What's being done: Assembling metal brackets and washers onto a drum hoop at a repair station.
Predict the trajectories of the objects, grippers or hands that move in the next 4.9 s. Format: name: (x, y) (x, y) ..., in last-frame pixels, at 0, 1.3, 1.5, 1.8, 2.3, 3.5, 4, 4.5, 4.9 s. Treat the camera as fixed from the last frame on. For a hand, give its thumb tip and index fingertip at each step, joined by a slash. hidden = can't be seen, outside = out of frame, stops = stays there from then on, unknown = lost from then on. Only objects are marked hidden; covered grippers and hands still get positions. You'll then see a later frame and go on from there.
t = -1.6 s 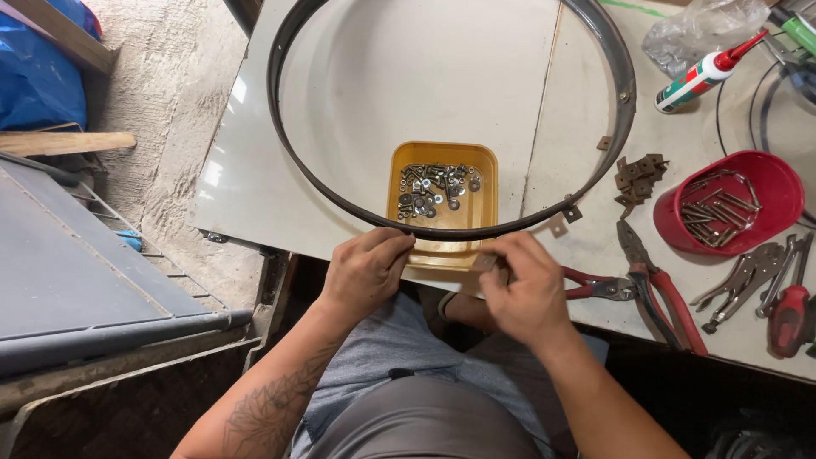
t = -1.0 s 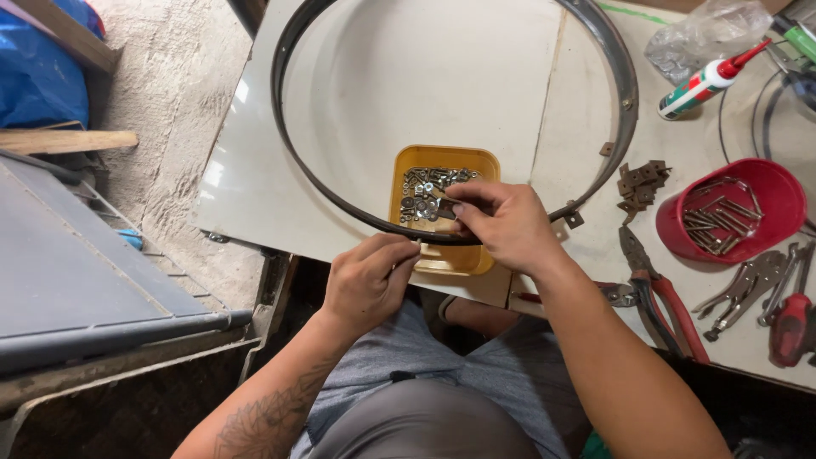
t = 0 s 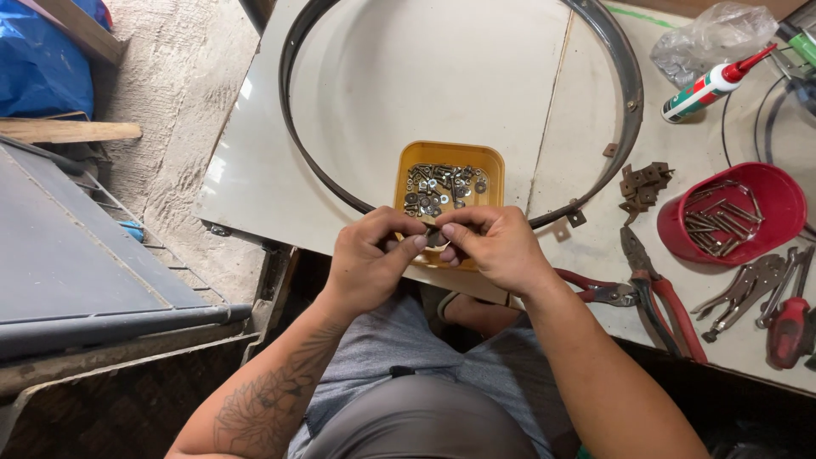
small metal angle bracket: (433, 237) (433, 181) (454, 195) (455, 216) (440, 234) (416, 242) stops
short metal screw: (425, 235) (376, 210) (409, 215) (434, 226) (436, 235) hidden hidden hidden hidden
left hand: (422, 238)/(423, 228) (371, 221)/(368, 211) (406, 218)/(406, 208) (431, 224)/(434, 217) (434, 235)/(435, 228) (409, 234)/(407, 235) (419, 231)/(418, 229) (414, 229)/(416, 220) (413, 226)/(416, 218)
right hand: (447, 229)/(439, 221) (441, 180)/(431, 176) (457, 191)/(446, 177) (464, 215)/(456, 200) (446, 235)/(440, 221) (471, 222)/(457, 214) (473, 214)/(458, 209) (455, 184)/(449, 183) (439, 189)/(439, 188)

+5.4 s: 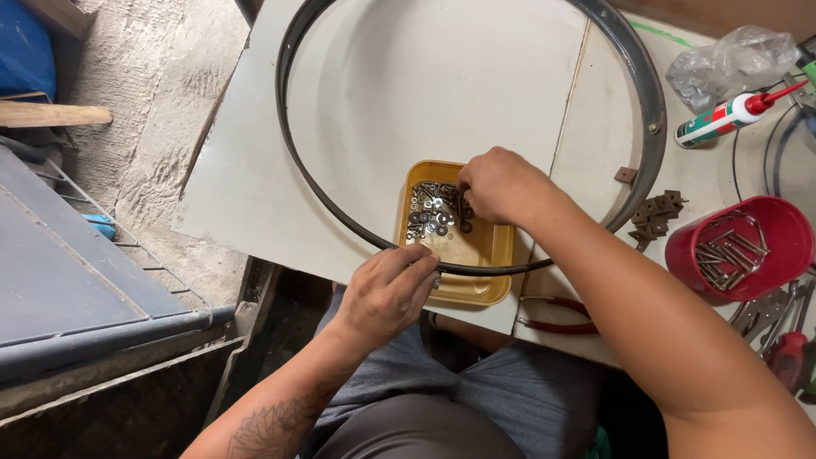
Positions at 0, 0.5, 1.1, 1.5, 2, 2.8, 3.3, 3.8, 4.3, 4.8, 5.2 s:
black metal drum hoop: (471, 121) (479, 120) (479, 120) (482, 120) stops
right hand: (471, 191)/(471, 190) (473, 194)/(482, 204) (467, 205)/(477, 210) (452, 255)/(443, 258) (455, 252)/(441, 255) (452, 259)/(438, 244) (464, 187)/(457, 176) (482, 198)/(486, 204) (481, 192)/(483, 205) (466, 194)/(477, 202) (450, 247)/(450, 239)

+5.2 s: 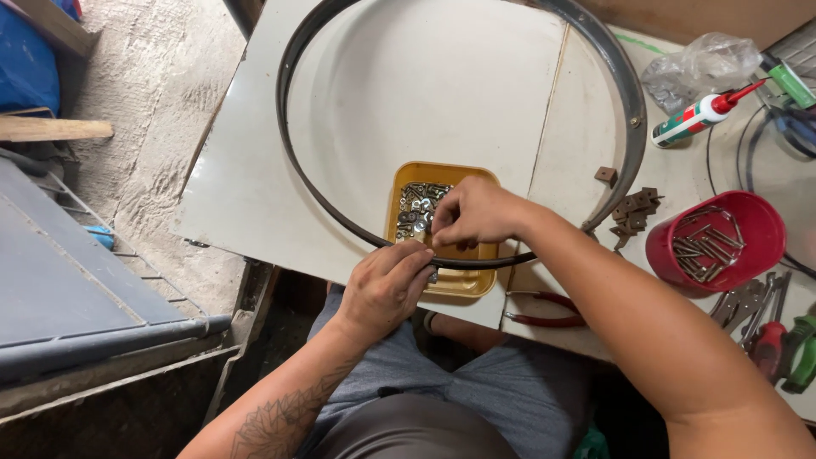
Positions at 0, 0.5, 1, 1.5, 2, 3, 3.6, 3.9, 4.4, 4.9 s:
right hand: (435, 241)/(435, 234) (438, 252)/(432, 245) (440, 255)/(429, 247) (439, 256)/(432, 248) (434, 255)/(428, 248) (433, 253)/(429, 248) (437, 253)/(434, 253) (437, 251)/(434, 252) (436, 254)/(435, 250) (433, 249)/(440, 256)

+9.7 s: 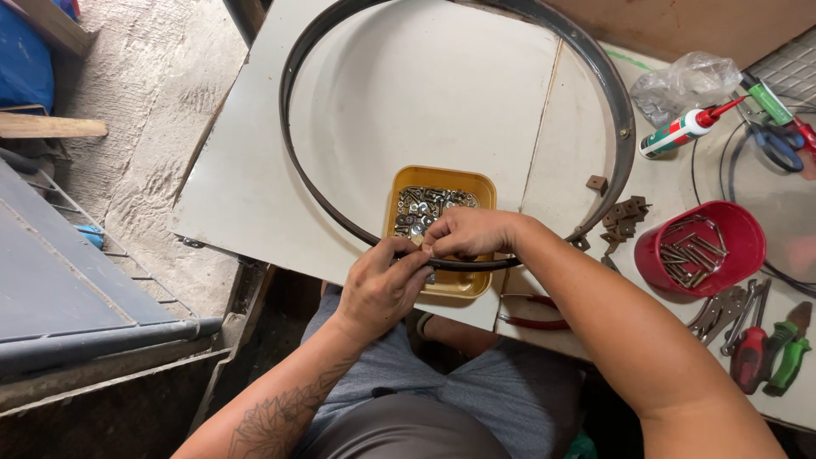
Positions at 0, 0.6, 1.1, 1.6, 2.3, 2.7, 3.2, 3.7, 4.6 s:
small rusty angle bracket: hidden hidden hidden hidden (601, 238) (646, 247) (599, 267) (596, 281) (506, 232)
left hand: (429, 262)/(428, 256) (421, 267)/(423, 258) (440, 223)/(432, 226) (445, 223)/(430, 217) (431, 223)/(428, 211) (443, 180)/(446, 183) (447, 211)/(433, 206) (438, 204)/(429, 203) (503, 222)/(479, 215)
right hand: (425, 255)/(429, 260) (491, 203)/(484, 196) (661, 213)/(656, 212) (676, 262)/(675, 255) (607, 250)/(613, 251) (647, 247)/(662, 255) (602, 269)/(603, 254) (593, 288)/(596, 260) (512, 225)/(508, 218)

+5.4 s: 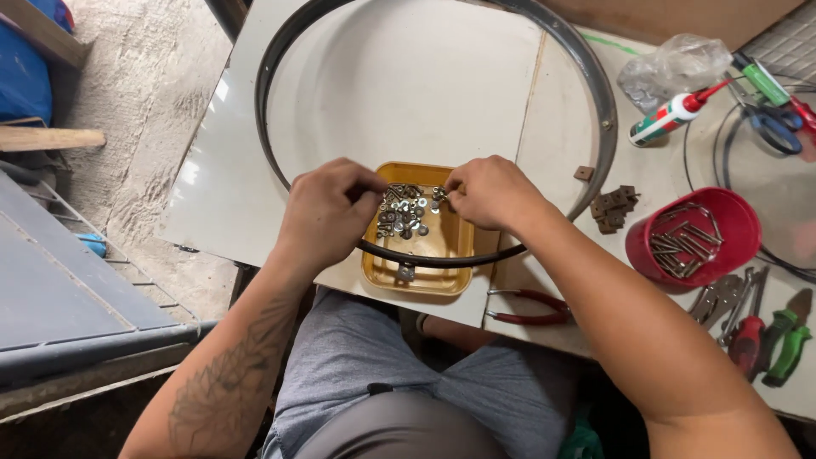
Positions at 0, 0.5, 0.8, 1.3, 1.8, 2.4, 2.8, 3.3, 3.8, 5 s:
black metal drum hoop: (436, 121) (436, 121) (436, 121) (436, 121) (436, 121) (436, 121) (436, 121) (439, 123) (413, 117) (404, 121)
small metal angle bracket: (405, 273) (405, 273) (405, 273) (405, 273) (405, 273) (405, 273) (405, 273) (405, 273) (481, 267) (528, 236)
short metal screw: (395, 209) (344, 201) (344, 199) (385, 207) (426, 223) (413, 219) (372, 210) (357, 217) (426, 242) hidden
small silver washer: hidden hidden hidden (410, 210) (429, 220) (413, 219) (372, 210) (399, 226) (426, 242) hidden
left hand: (375, 194)/(387, 187) (336, 207)/(340, 194) (336, 206)/(339, 194) (377, 213)/(380, 202) (423, 227)/(428, 221) (406, 226)/(412, 207) (370, 214)/(374, 197) (352, 224)/(353, 214) (418, 255)/(422, 240) (433, 255)/(442, 253)
right hand: (454, 194)/(452, 193) (416, 233)/(425, 233) (404, 225)/(402, 220) (416, 211)/(414, 209) (433, 221)/(429, 225) (474, 247)/(454, 232) (522, 273)/(514, 262) (491, 269)/(482, 277) (549, 226)/(543, 233) (549, 246)/(556, 232)

